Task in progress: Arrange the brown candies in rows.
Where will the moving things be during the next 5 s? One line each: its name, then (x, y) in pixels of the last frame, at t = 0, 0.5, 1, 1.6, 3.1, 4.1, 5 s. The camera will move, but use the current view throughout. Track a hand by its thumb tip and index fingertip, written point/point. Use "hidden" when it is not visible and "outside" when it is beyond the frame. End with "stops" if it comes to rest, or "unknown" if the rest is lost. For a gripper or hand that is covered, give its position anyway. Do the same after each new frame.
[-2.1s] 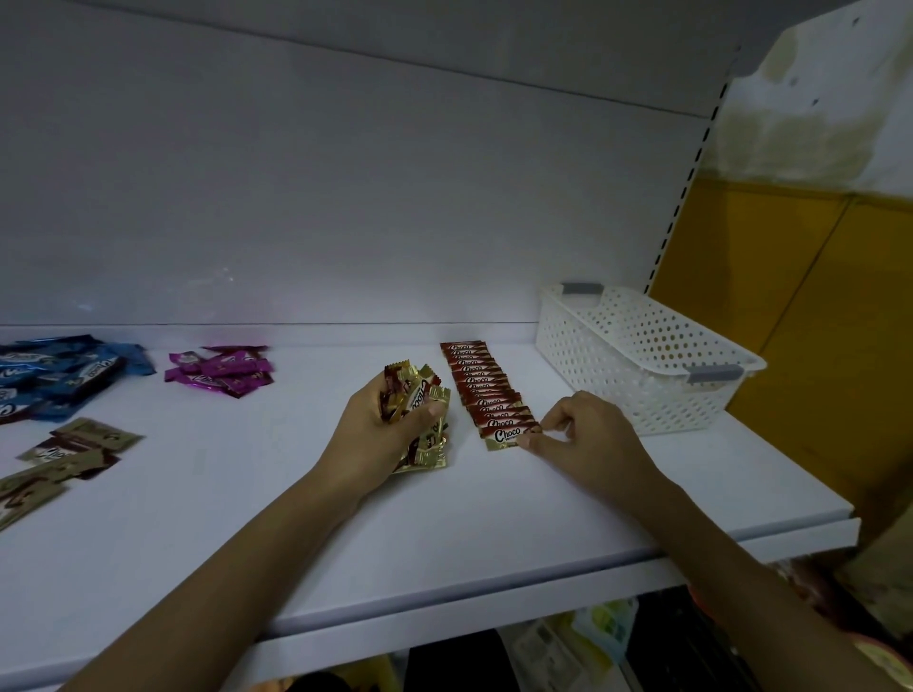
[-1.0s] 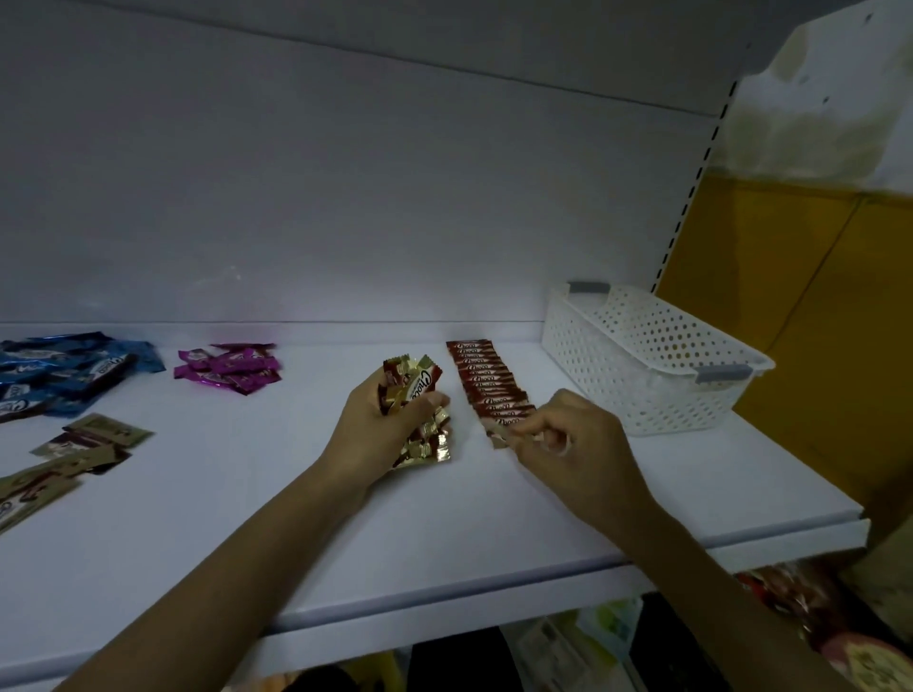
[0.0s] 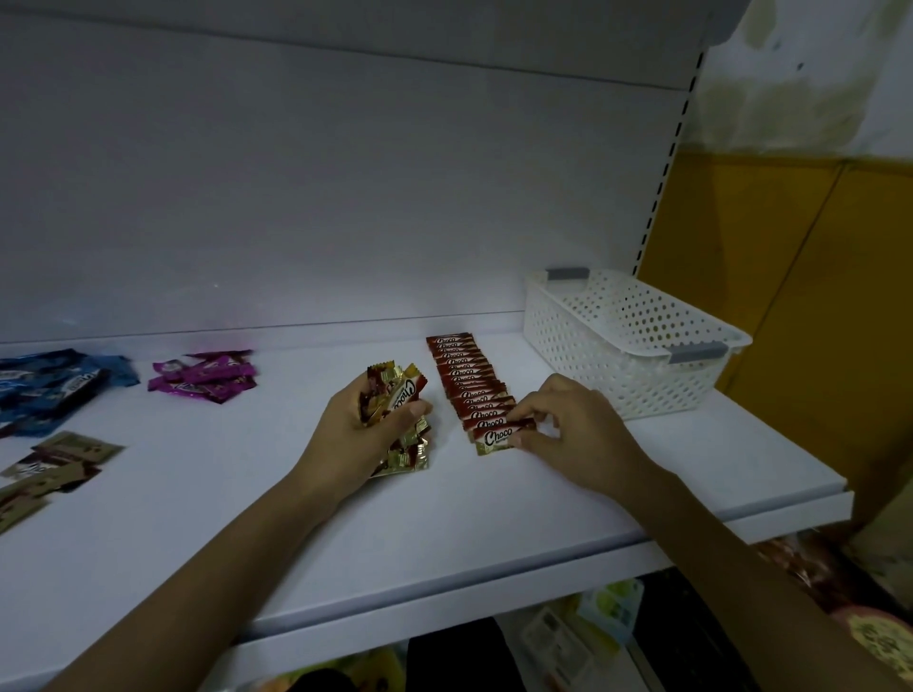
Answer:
brown Choco candy packet: (501, 438) (494, 437) (488, 439) (480, 443) hidden hidden hidden
brown Choco candy packet: (405, 391) (405, 391) (381, 373) (402, 359) (505, 448) stops
brown Choco candy packet: hidden hidden hidden hidden hidden (374, 370) (525, 466)
left hand: (423, 402)/(418, 383) (420, 399)/(415, 384) (402, 377)/(407, 372) (395, 380)/(396, 370) (418, 399)/(411, 381) (402, 395)/(402, 370) (409, 405)/(400, 379)
right hand: (502, 436)/(504, 412) (498, 421)/(495, 408) (395, 374)/(399, 368) (417, 353)/(416, 355) (499, 428)/(501, 423) (368, 376)/(380, 361) (540, 463)/(540, 454)

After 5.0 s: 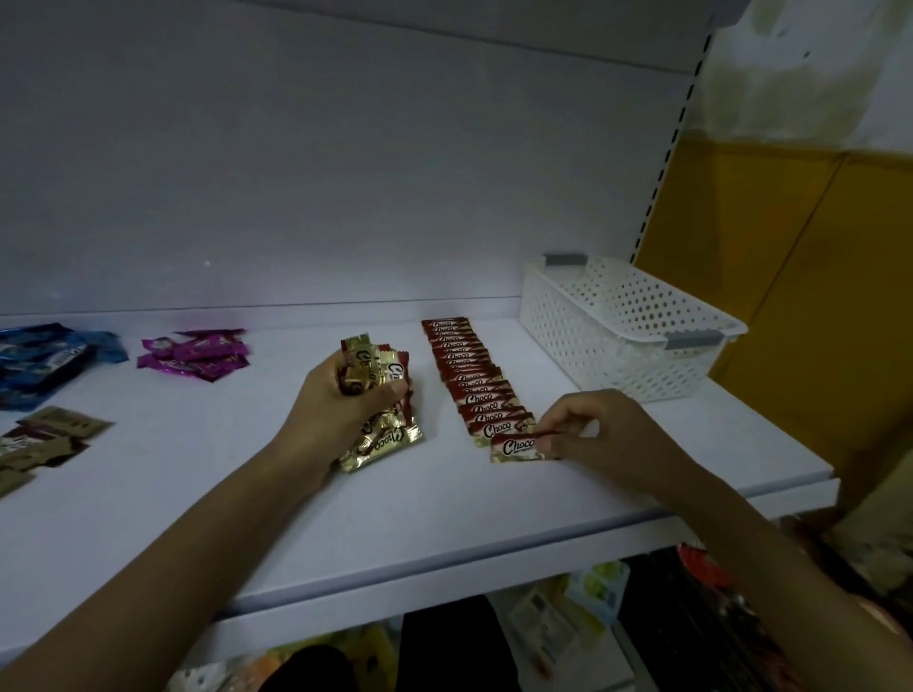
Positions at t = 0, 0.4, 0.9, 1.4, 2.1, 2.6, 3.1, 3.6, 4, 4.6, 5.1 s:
bunch of brown and gold candies: (378, 404) (379, 402) (378, 401) (374, 395) (370, 396) (370, 391) (374, 391) (374, 392) (373, 391) (337, 373) (412, 411)
brown Choco candy packet: (519, 448) (506, 438) (501, 440) (494, 440) (494, 440) (494, 440) (494, 440) hidden hidden hidden hidden
brown Choco candy packet: (391, 375) (392, 376) (391, 372) (385, 366) (388, 347) (412, 343) (527, 457) (510, 451) stops
brown Choco candy packet: (382, 445) (384, 444) (383, 442) (382, 436) (380, 436) (379, 462) (379, 462) (379, 462) (379, 462) (373, 441) (542, 428)
left hand: (404, 386)/(395, 360) (404, 385)/(396, 361) (403, 383)/(393, 358) (398, 375)/(390, 354) (388, 379)/(383, 355) (394, 373)/(386, 353) (397, 377)/(391, 354) (398, 378)/(391, 352) (397, 377)/(391, 354) (357, 355)/(347, 331) (424, 421)/(443, 387)
right hand: (534, 446)/(534, 437) (515, 428)/(513, 414) (506, 438)/(503, 416) (457, 421)/(463, 400) (408, 320)/(396, 329) (411, 341)/(409, 335) (528, 450)/(519, 442) (503, 432)/(497, 423) (499, 426)/(492, 417) (381, 444)/(391, 435) (533, 426)/(529, 408)

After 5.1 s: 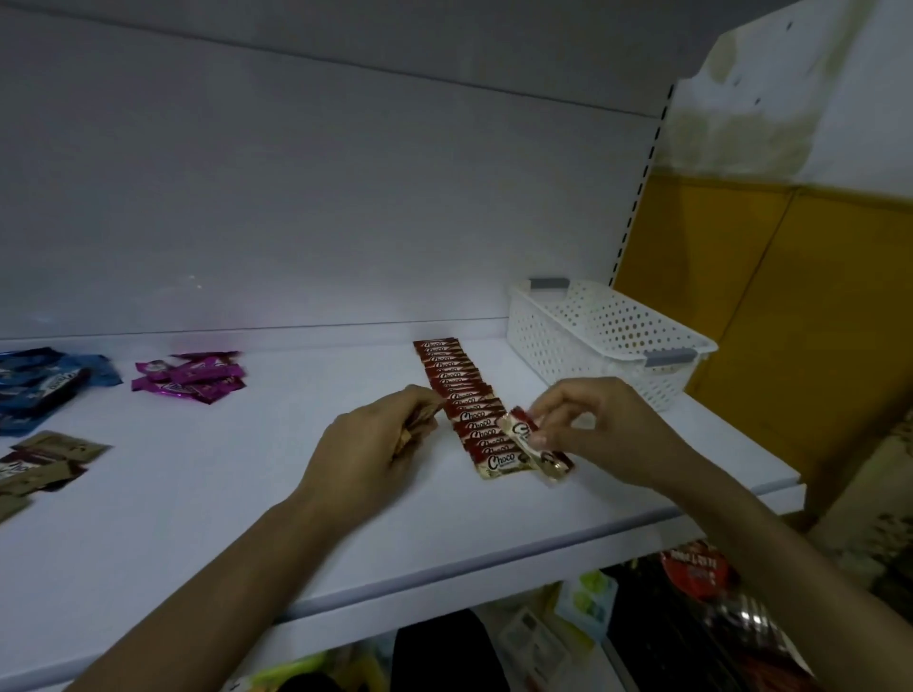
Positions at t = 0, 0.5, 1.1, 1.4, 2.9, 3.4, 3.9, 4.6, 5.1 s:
brown Choco candy packet: (535, 442) (516, 481) (506, 474) (506, 473) (513, 472) (513, 472) hidden hidden hidden
brown Choco candy packet: hidden hidden hidden hidden (525, 512) (528, 498) (518, 483) stops
brown Choco candy packet: hidden hidden hidden hidden (418, 406) (421, 404) (420, 403) (437, 394) (542, 498)
left hand: (422, 438)/(441, 405) (418, 438)/(439, 400) (418, 435)/(438, 400) (425, 418)/(432, 396) (419, 411)/(425, 412) (419, 410)/(422, 409) (418, 409)/(422, 408) (434, 415)/(429, 402) (419, 418)/(429, 402)
right hand: (527, 440)/(524, 423) (504, 467)/(499, 458) (498, 457)/(498, 450) (494, 446)/(495, 440) (536, 523)/(543, 518) (526, 494)/(527, 475) (520, 474)/(517, 451) (436, 403)/(437, 415) (541, 485)/(528, 477)

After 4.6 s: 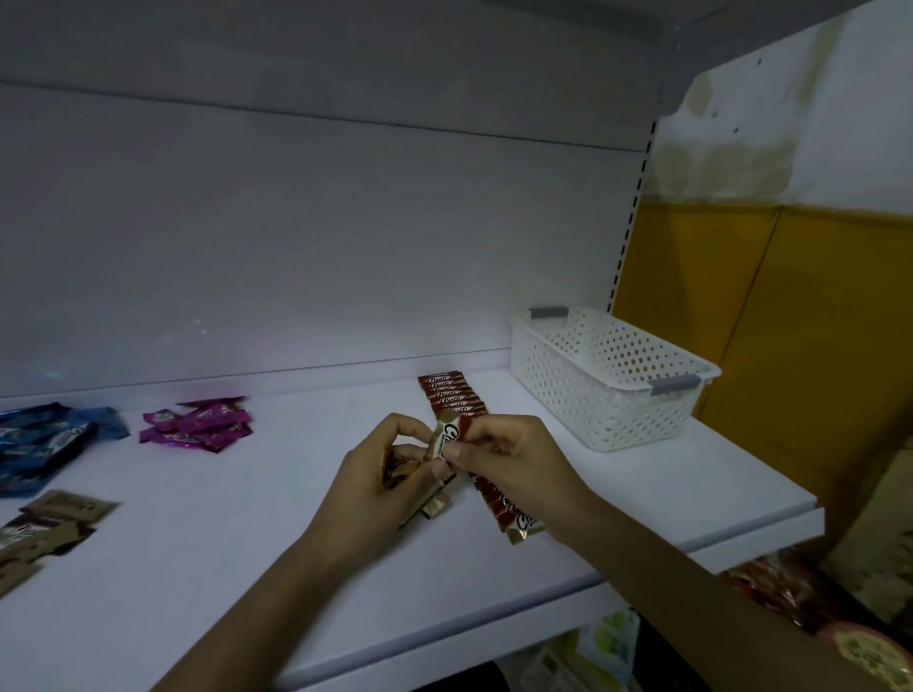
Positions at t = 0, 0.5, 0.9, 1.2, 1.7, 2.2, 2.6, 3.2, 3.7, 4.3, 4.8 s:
bunch of brown and gold candies: (417, 481) (411, 480) (413, 479) (411, 478) (411, 480) (371, 462) (374, 464) (376, 471) (378, 468) (388, 473) (388, 475)
brown Choco candy packet: (448, 439) (558, 540) (561, 538) (550, 534) (543, 534) stops
brown Choco candy packet: hidden hidden hidden hidden hidden (383, 462) (384, 436) (404, 412) (418, 402) (475, 445) (569, 550)
left hand: (444, 457)/(438, 444) (429, 459)/(438, 443) (429, 456)/(436, 438) (429, 456)/(436, 438) (432, 457)/(439, 439) (384, 423)/(391, 409) (393, 427)/(404, 421) (394, 430)/(412, 427) (399, 416)/(419, 419) (409, 429)/(426, 432) (411, 434)/(429, 427)
right hand: (446, 444)/(447, 457) (556, 524)/(542, 516) (549, 532)/(544, 513) (537, 526)/(529, 509) (533, 528)/(526, 511) (394, 483)/(410, 440) (390, 444)/(393, 426) (429, 391)/(403, 385) (423, 402)/(421, 374) (475, 433)/(467, 422) (553, 540)/(551, 526)

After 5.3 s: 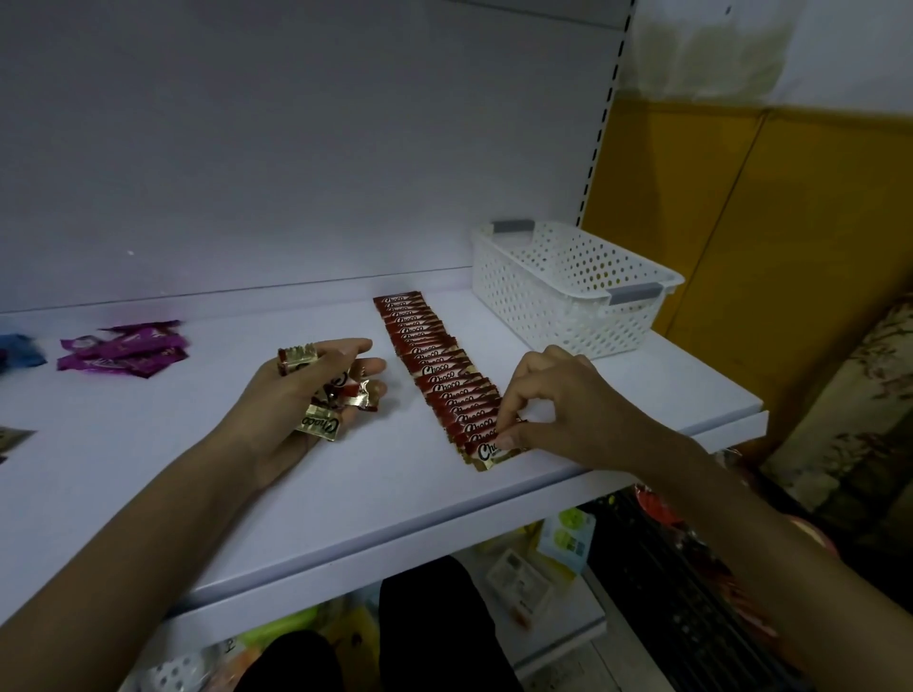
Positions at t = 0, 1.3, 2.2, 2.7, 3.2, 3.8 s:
brown Choco candy packet: hidden (346, 343) (438, 327) (515, 461) (505, 457) (513, 456)
brown Choco candy packet: hidden (355, 394) (356, 375) (355, 376) (355, 379) (357, 365)
left hand: (348, 347)/(372, 340) (332, 321)/(367, 336) (351, 368)/(347, 343) (341, 373)/(347, 342) (342, 374)/(349, 343) (342, 362)/(347, 327)
right hand: (488, 443)/(493, 425) (357, 337)/(357, 332) (433, 326)/(431, 326) (512, 452)/(506, 442) (496, 454)/(504, 439) (440, 357)/(448, 353)

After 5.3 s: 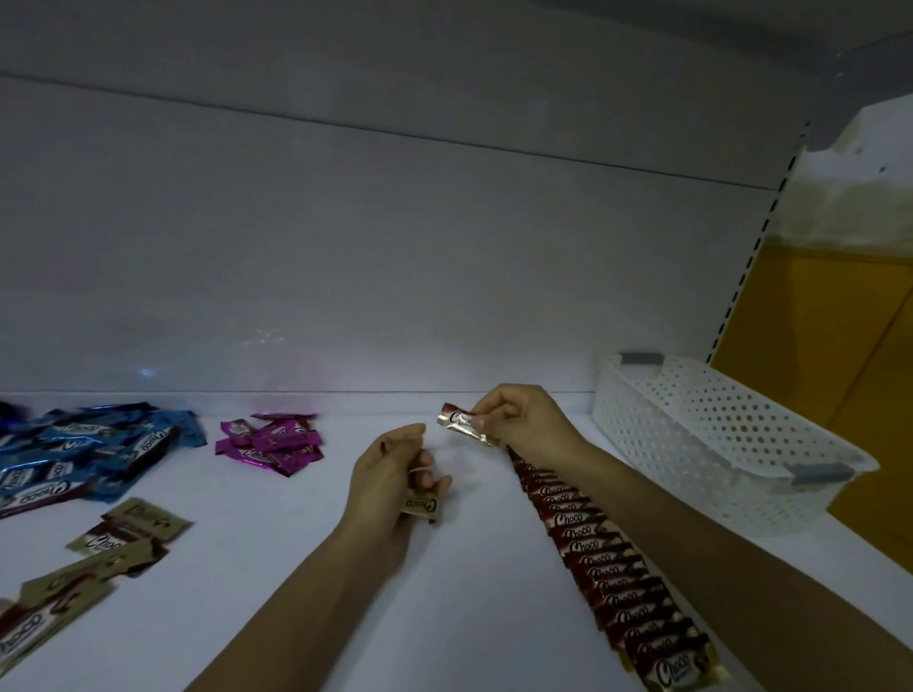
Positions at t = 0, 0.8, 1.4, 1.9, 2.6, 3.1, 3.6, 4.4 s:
bunch of brown and gold candies: (419, 495) (401, 486) (400, 486) (381, 492) (402, 452) hidden hidden hidden
brown Choco candy packet: hidden hidden hidden (428, 423) (443, 403) (458, 467) (470, 421) (463, 420)
left hand: (424, 436)/(429, 432) (403, 430)/(404, 426) (399, 435)/(411, 425) (386, 425)/(398, 420) (435, 435)/(448, 432) (439, 452)/(433, 465) (412, 442)/(412, 431) (406, 443)/(416, 431)
right hand: (470, 426)/(468, 421) (429, 449)/(443, 412) (448, 405)/(443, 407) (452, 423)/(430, 429) (447, 426)/(435, 440) (457, 454)/(446, 450) (471, 412)/(466, 411) (462, 416)/(461, 407)

